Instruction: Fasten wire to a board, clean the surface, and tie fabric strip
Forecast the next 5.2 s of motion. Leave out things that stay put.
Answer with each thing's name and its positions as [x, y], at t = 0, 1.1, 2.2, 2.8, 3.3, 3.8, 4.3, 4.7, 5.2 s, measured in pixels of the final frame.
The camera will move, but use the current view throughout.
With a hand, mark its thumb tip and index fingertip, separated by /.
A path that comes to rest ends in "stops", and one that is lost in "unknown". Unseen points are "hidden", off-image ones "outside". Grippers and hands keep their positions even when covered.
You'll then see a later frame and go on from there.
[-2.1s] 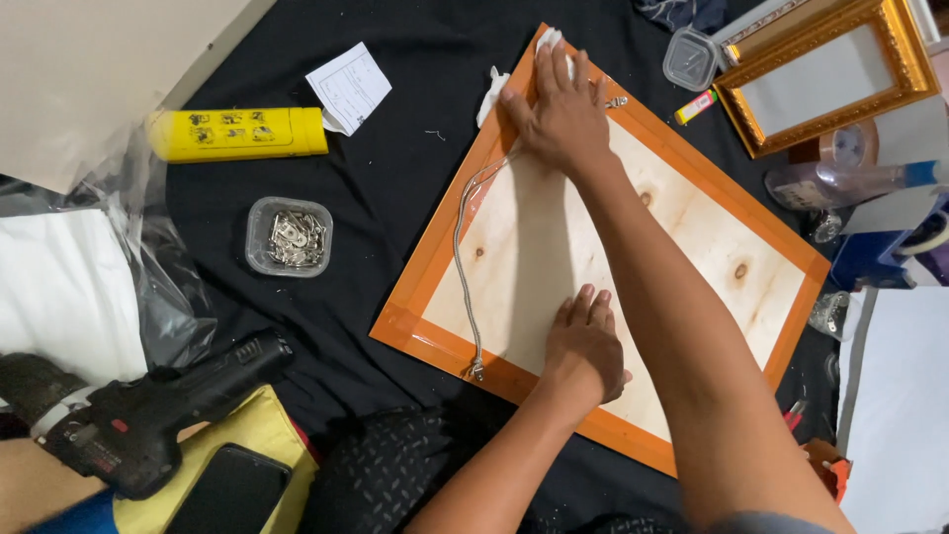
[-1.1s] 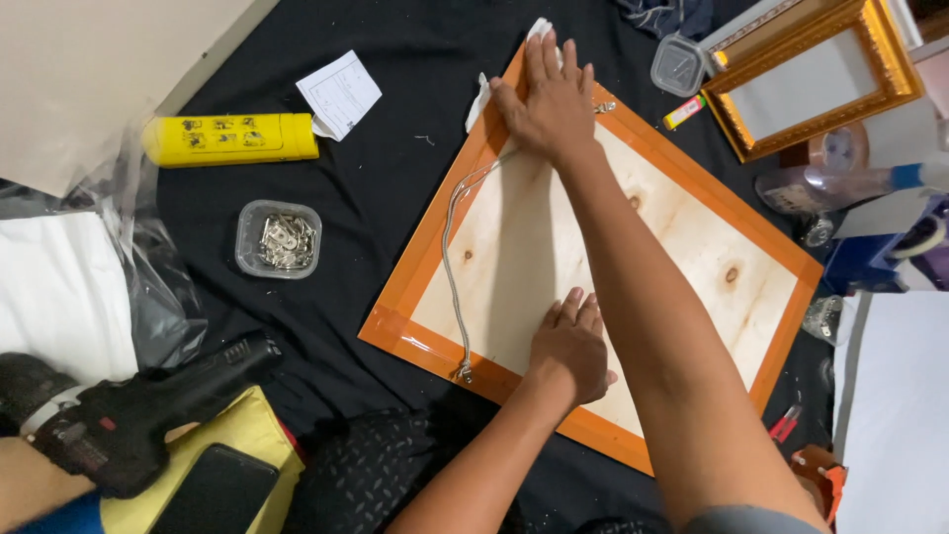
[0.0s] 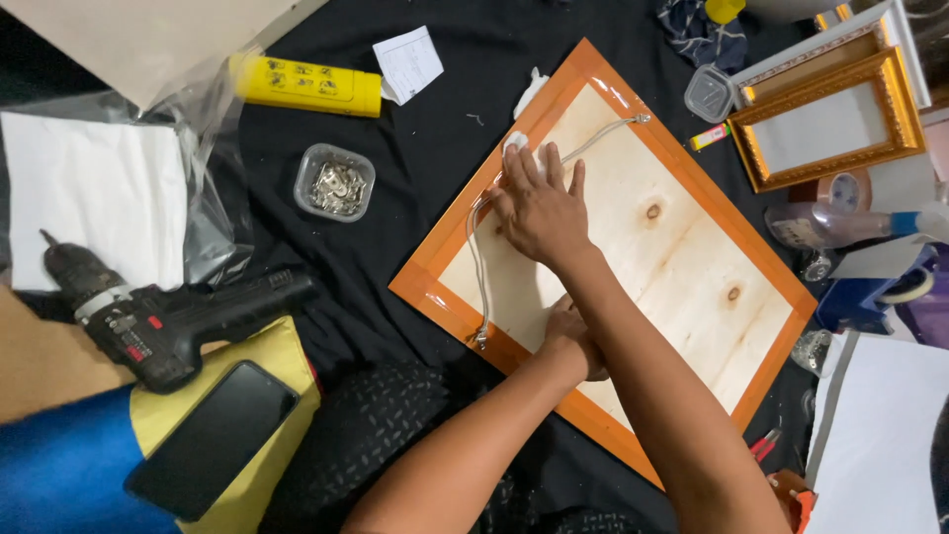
crumpled white tissue: [516, 144] [408, 283] [523, 356] [460, 323] [448, 346] [579, 387] [643, 433] [565, 368] [647, 438]
left hand: [613, 357]/[608, 321] [631, 370]/[612, 303] [492, 263]/[449, 169] [503, 244]/[456, 178] [498, 250]/[451, 179] [474, 294]/[460, 180] [511, 243]/[471, 158] [603, 330]/[617, 256] [593, 346]/[602, 275]
right hand: [484, 193]/[502, 159] [437, 305]/[415, 258] [507, 390]/[541, 355] [462, 351]/[458, 343] [463, 369]/[454, 355] [544, 404]/[566, 381] [573, 440]/[637, 421] [507, 403]/[569, 371] [607, 451]/[649, 435]

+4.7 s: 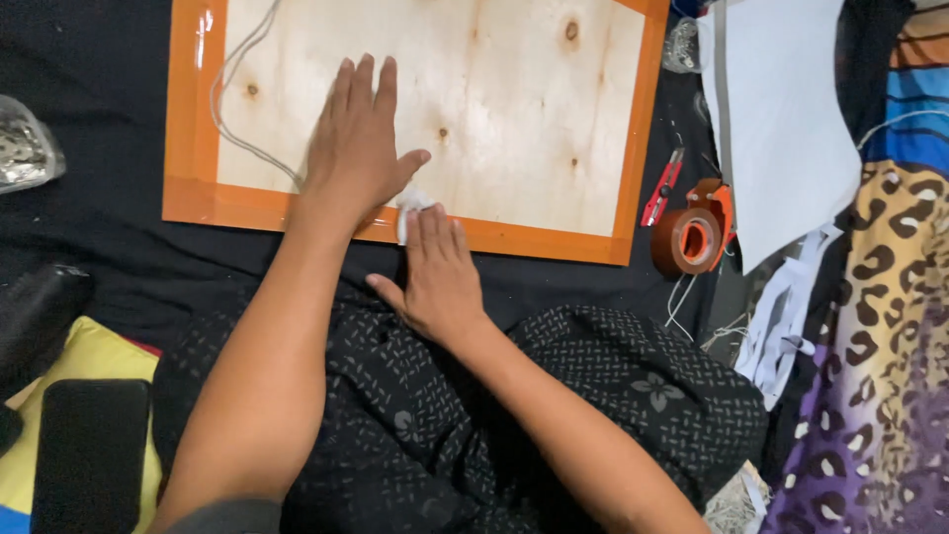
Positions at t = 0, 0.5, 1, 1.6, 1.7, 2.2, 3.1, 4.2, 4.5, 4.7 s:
crumpled white tissue: [415, 212] [535, 233] [625, 249] [630, 251] [617, 252] [589, 263] [500, 237] [382, 211] [344, 210] [487, 228]
left hand: [421, 151]/[382, 59] [429, 174]/[397, 92] [424, 178]/[392, 99] [424, 178]/[392, 98] [425, 178]/[393, 98] [424, 177]/[393, 97] [416, 159]/[380, 100] [295, 57]/outside [346, 69]/outside [421, 135]/[392, 74]
right hand: [376, 277]/[423, 213] [498, 265]/[542, 229] [573, 247]/[617, 249] [601, 225]/[631, 252] [596, 230]/[607, 244] [541, 258]/[587, 258] [475, 270]/[512, 237] [347, 274]/[378, 211] [330, 276]/[353, 210] [450, 271]/[488, 231]

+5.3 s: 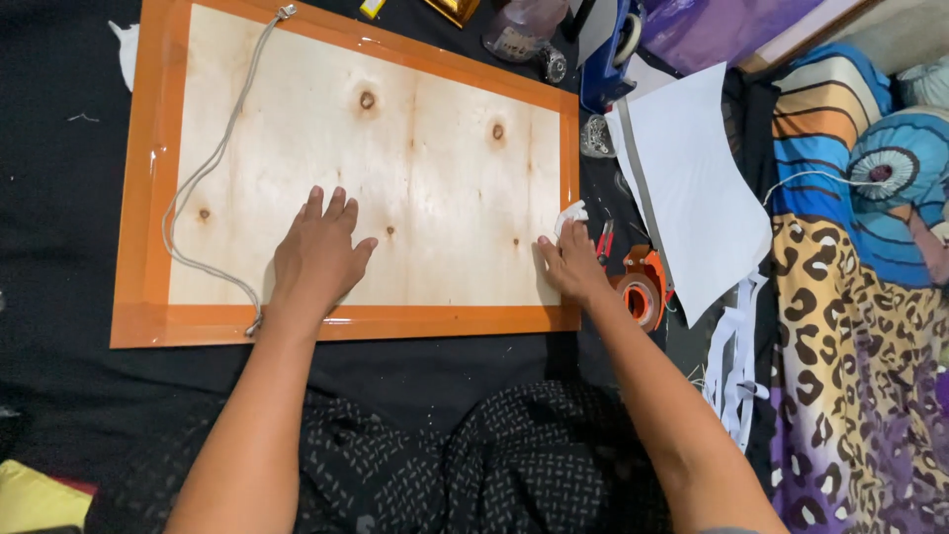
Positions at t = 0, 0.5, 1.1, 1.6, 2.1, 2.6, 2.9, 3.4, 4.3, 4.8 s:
crumpled white tissue: [572, 217] [559, 99] [326, 19] outside [161, 119] [270, 206] [338, 260] [435, 338] [374, 229] [401, 276]
left hand: [372, 244]/[351, 209] [366, 227]/[350, 210] [374, 245]/[344, 216] [386, 247]/[355, 209] [171, 188]/[191, 239] outside/[47, 204] [65, 144]/[127, 159] [446, 320]/[443, 310] [427, 280]/[379, 227] unknown
right hand: [539, 235]/[566, 223] [527, 103]/[557, 107] [272, 34]/[331, 34] [144, 17]/outside [154, 195]/[175, 153] [148, 321]/[136, 288] [210, 387]/[194, 380] [486, 329]/[482, 298] [461, 313]/[461, 287] [717, 386]/[728, 366]

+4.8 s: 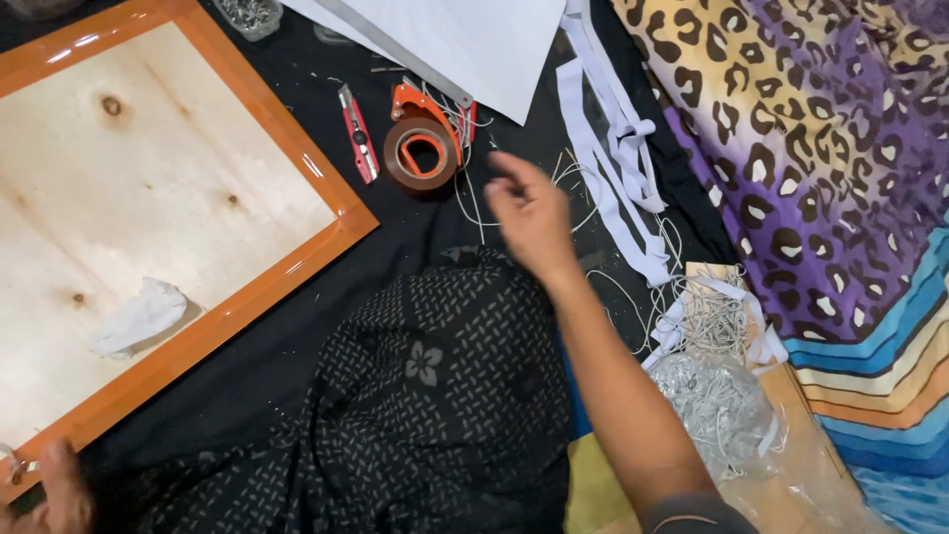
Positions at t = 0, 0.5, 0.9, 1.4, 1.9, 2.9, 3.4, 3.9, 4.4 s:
bunch of white strips: [611, 148] [616, 123] [739, 159] outside outside outside outside outside outside
right hand: [491, 195]/[497, 162] [632, 209]/[660, 194] [774, 179]/[775, 172] outside/[514, 498] outside/[26, 519] outside/[168, 465] outside outside outside

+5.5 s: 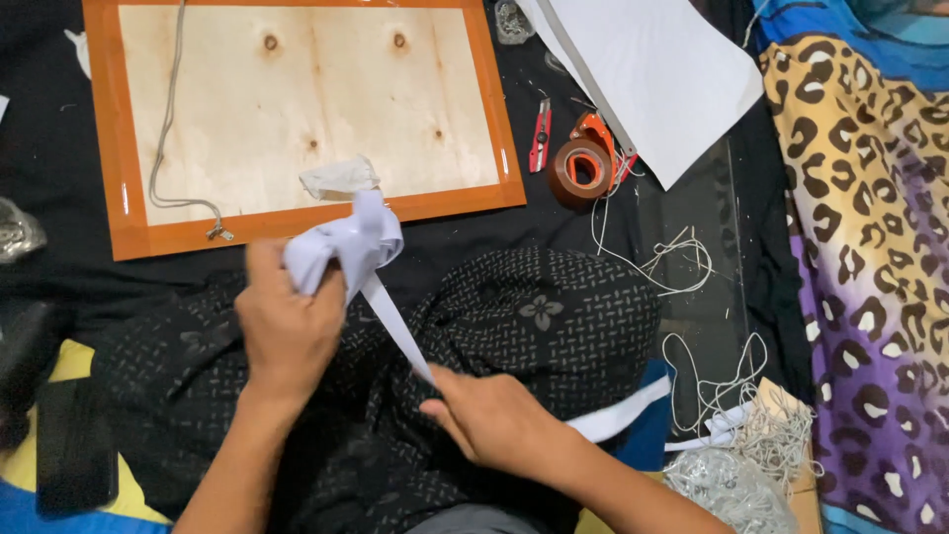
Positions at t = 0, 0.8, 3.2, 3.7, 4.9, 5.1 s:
bunch of white strips: [344, 249] [444, 374] [308, 271] [557, 263] [708, 294] [713, 288]
thin wooden sliver: hidden hidden [673, 241] [682, 354] [712, 354] [718, 354]
left hand: [342, 270]/[318, 264] [407, 379]/[424, 362] [333, 300]/[332, 332] [586, 318]/[553, 217] [739, 299]/[720, 288] [741, 295]/[722, 283]
right hand: [434, 396]/[430, 368] [434, 350]/[440, 354] [653, 266]/[651, 268] [703, 370]/[693, 375] [704, 431]/[731, 431] [689, 456]/[707, 472]

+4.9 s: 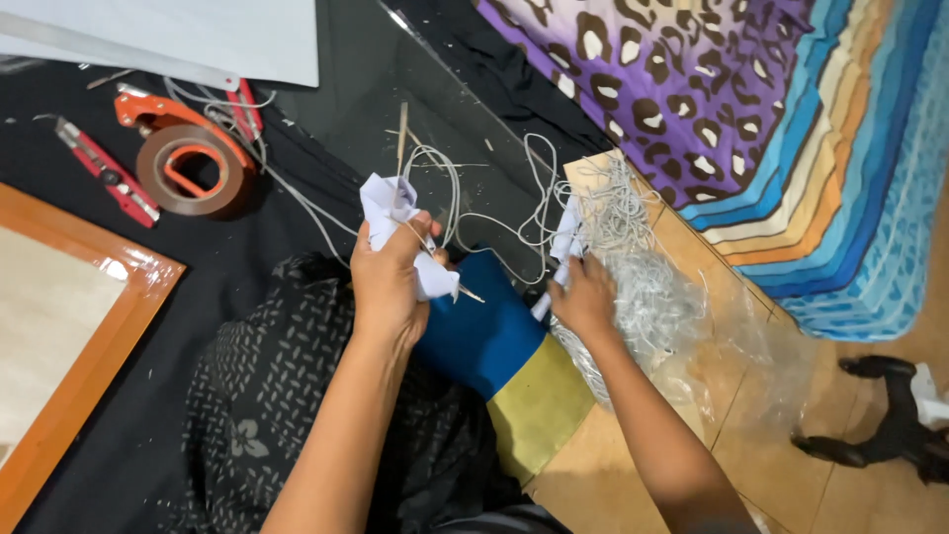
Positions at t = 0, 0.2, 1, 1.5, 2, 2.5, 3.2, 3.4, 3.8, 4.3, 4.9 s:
bunch of white strips: [400, 230] [394, 226] [394, 225] [445, 244] [481, 276] [478, 250] [426, 250] [429, 262] [434, 282] [412, 287] [118, 165]
single white strip: [565, 245] [572, 250] [651, 259] [499, 175] [536, 172] hidden hidden hidden hidden hidden hidden
thin wooden sliver: [457, 288] [458, 288] [460, 289] [474, 313] [488, 353] hidden hidden hidden hidden hidden hidden
left hand: [428, 210]/[408, 206] [422, 211]/[403, 204] [425, 215]/[400, 197] [481, 229]/[460, 222] [495, 301]/[492, 264] [489, 284]/[474, 221] [408, 223]/[434, 221] [436, 219]/[424, 208] [453, 265]/[444, 226] [382, 211]/[405, 202] [129, 157]/[85, 144]
right hand: [552, 274]/[573, 249] [562, 296]/[586, 289] [739, 259]/[735, 249] [551, 272]/[539, 249] [521, 278]/[519, 244] [452, 233]/[461, 211] [407, 244]/[413, 199] [430, 304]/[411, 222] [401, 360]/[382, 239] [373, 224]/[395, 265] [429, 285]/[422, 270]

